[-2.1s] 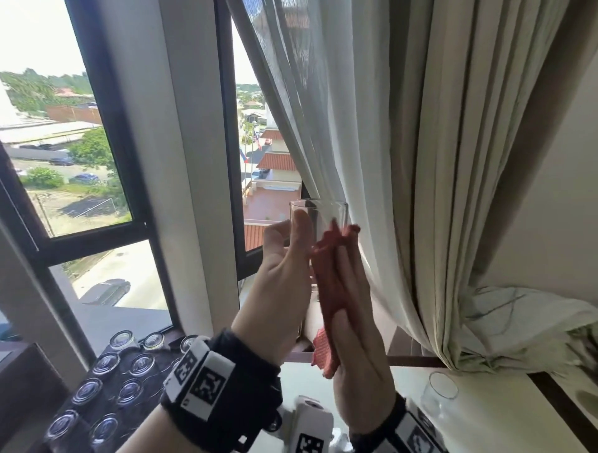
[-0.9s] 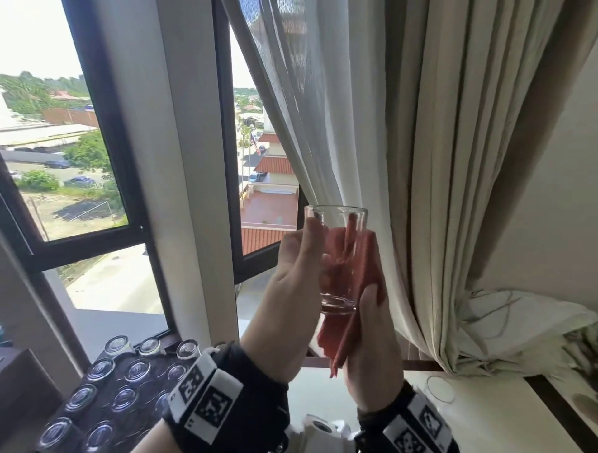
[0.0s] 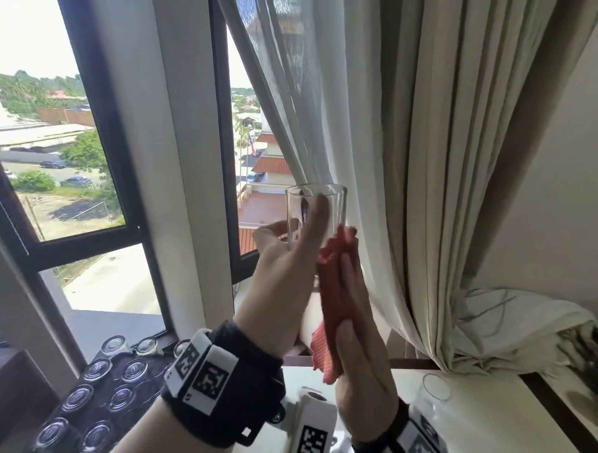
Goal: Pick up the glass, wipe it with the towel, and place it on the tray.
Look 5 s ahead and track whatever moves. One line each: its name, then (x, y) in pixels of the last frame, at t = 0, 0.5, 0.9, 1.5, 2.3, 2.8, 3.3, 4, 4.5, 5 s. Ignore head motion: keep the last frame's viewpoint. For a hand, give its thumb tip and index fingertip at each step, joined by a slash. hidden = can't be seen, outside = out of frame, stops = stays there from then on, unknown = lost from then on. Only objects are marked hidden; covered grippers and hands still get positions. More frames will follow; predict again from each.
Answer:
clear drinking glass: (316, 232) (323, 258) (337, 260) (309, 233) (339, 264) (340, 261) (319, 246) (314, 282) (301, 259) (325, 288)
red towel: (335, 294) (346, 254) (359, 241) (321, 291) (366, 264) (364, 267) (310, 339) (354, 247) (350, 284) (361, 276)
left hand: (336, 211)/(312, 219) (311, 217)/(340, 230) (321, 220)/(340, 228) (298, 199)/(309, 222) (326, 240)/(338, 239) (321, 233)/(340, 238) (349, 235)/(327, 213) (334, 332)/(308, 262) (329, 300)/(298, 248) (332, 327)/(313, 262)
right hand: (335, 314)/(327, 257) (351, 277)/(355, 218) (362, 247)/(365, 198) (332, 305)/(322, 247) (372, 257)/(344, 237) (372, 270)/(337, 243) (336, 303)/(321, 285) (372, 264)/(360, 216) (372, 241)/(338, 246) (365, 235)/(332, 245)

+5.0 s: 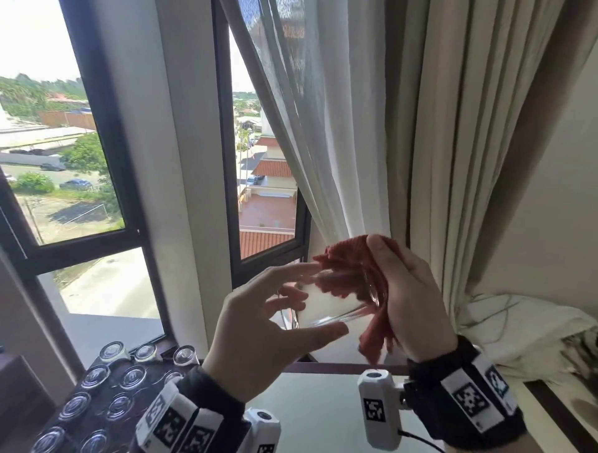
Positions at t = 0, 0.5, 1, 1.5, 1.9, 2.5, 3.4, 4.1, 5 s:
clear drinking glass: (332, 297) (311, 287) (309, 287) (298, 286) (309, 263) (298, 238) (335, 258) (327, 265) (331, 259)
red towel: (369, 285) (355, 282) (353, 289) (336, 283) (349, 307) (353, 301) (322, 289) (317, 269) (340, 271)
left hand: (339, 338)/(319, 270) (329, 320)/(307, 255) (331, 321)/(307, 252) (332, 320)/(317, 256) (330, 300)/(301, 256) (304, 223)/(320, 240) (341, 266)/(343, 283) (339, 265)/(336, 279) (332, 256)/(336, 264)
right hand: (372, 242)/(339, 253) (370, 246)/(342, 237) (361, 255)/(338, 247) (339, 268)/(321, 246) (373, 273)/(351, 254) (358, 291)/(365, 272) (308, 320)/(296, 261) (322, 307)/(300, 277) (355, 261)/(327, 263)

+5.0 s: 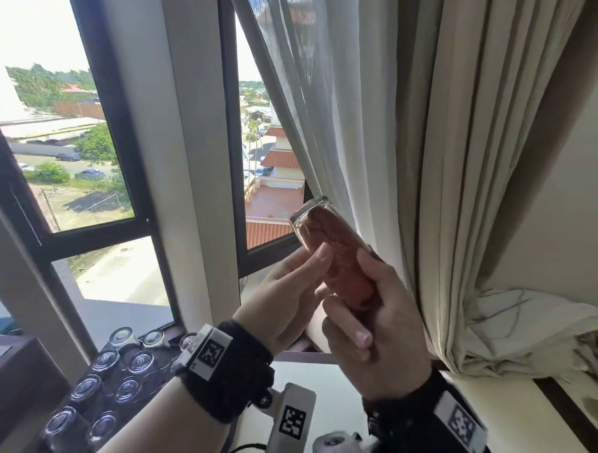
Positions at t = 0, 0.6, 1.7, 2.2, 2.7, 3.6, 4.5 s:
clear drinking glass: (335, 249) (339, 247) (331, 246) (335, 245) (345, 242) (333, 244) (350, 245)
red towel: (342, 262) (329, 260) (329, 266) (341, 264) (337, 256) (335, 279) (363, 267)
left hand: (334, 246)/(340, 255) (345, 236)/(346, 248) (336, 223)/(340, 248) (309, 231)/(332, 239) (363, 245)/(360, 259) (327, 233)/(333, 239) (321, 239)/(344, 260)
right hand: (358, 251)/(329, 253) (319, 293)/(316, 236) (337, 306)/(308, 244) (353, 255)/(327, 247) (333, 290)/(321, 244) (304, 309)/(320, 239) (341, 272)/(357, 272)

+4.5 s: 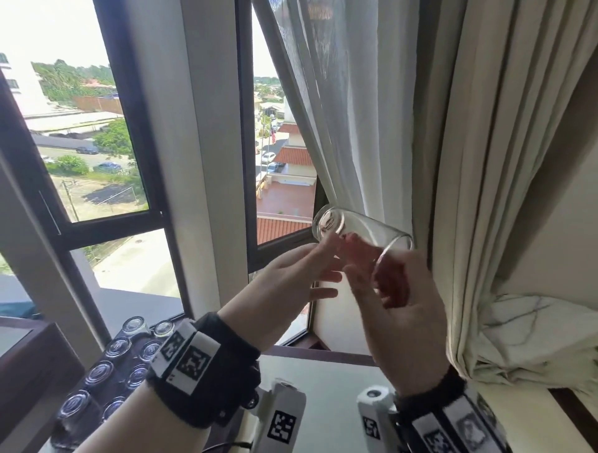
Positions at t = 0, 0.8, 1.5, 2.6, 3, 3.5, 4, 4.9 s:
clear drinking glass: (363, 243) (321, 254) (332, 263) (339, 254) (339, 249) (329, 247) (334, 242) (318, 249)
red towel: (376, 266) (316, 271) (323, 278) (341, 268) (329, 259) (320, 253) (342, 253) (316, 286)
left hand: (333, 235)/(355, 258) (330, 242)/(329, 255) (337, 254)/(337, 265) (341, 259)/(356, 260) (350, 251)/(346, 269) (346, 244)/(340, 263) (321, 248)/(335, 237) (333, 233)/(328, 258)
right hand: (352, 270)/(369, 271) (324, 312)/(295, 257) (311, 310)/(305, 259) (303, 307)/(313, 251) (324, 298)/(304, 251) (325, 308)/(302, 258) (367, 247)/(339, 246) (314, 301)/(298, 245)

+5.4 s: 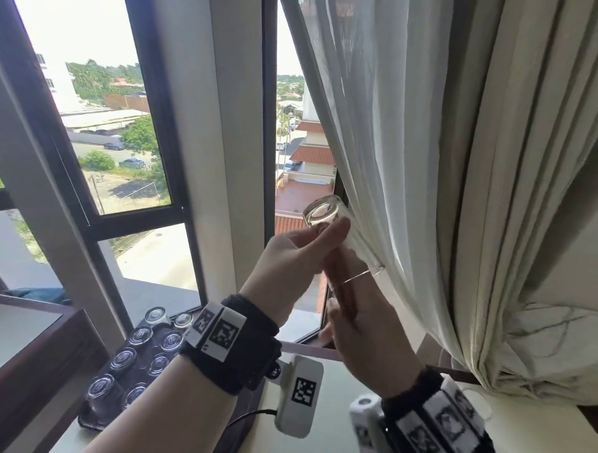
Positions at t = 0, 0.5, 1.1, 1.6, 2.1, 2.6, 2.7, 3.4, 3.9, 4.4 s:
clear drinking glass: (341, 243) (346, 248) (356, 252) (331, 266) (326, 252) (265, 255) (251, 274) (233, 385) (231, 394) (232, 386)
red towel: (340, 278) (353, 269) (347, 275) (319, 284) (322, 258) (298, 317) (293, 338) (303, 414) (300, 437) (341, 448)
left hand: (347, 226)/(344, 250) (341, 248)/(352, 246) (349, 250)/(356, 249) (328, 258)/(329, 272) (331, 242)/(327, 254) (253, 254)/(262, 240) (245, 277)/(245, 257) (243, 389)/(223, 374) (237, 402)/(221, 382) (244, 398)/(222, 375)
right hand: (333, 302)/(329, 237) (359, 265)/(336, 242) (318, 296)/(332, 234) (312, 305)/(299, 258) (316, 305)/(295, 242) (283, 341)/(281, 306) (287, 357)/(277, 325) (304, 429)/(290, 393) (297, 450)/(286, 421) outside/(328, 432)

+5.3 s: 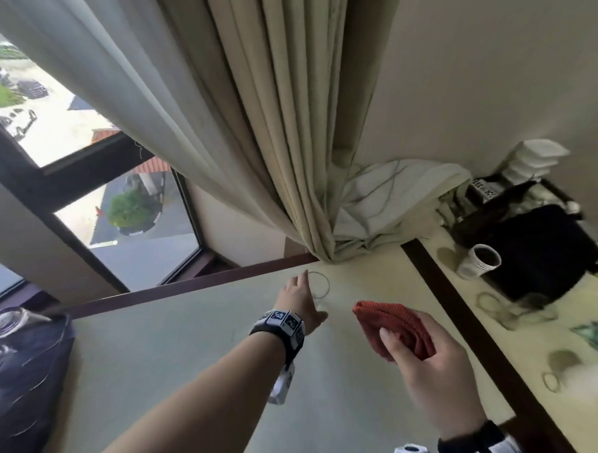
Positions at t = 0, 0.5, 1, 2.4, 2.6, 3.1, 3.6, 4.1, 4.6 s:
red towel: (392, 327) (382, 322) (180, 247) hidden hidden hidden hidden hidden hidden
clear drinking glass: (314, 289) (297, 297) (124, 283) hidden hidden hidden hidden hidden hidden
left hand: (327, 310)/(303, 266) (306, 295)/(274, 276) (44, 248)/(135, 250) unknown
right hand: (384, 336)/(385, 319) (376, 326)/(376, 315) (171, 250)/(174, 207) unknown

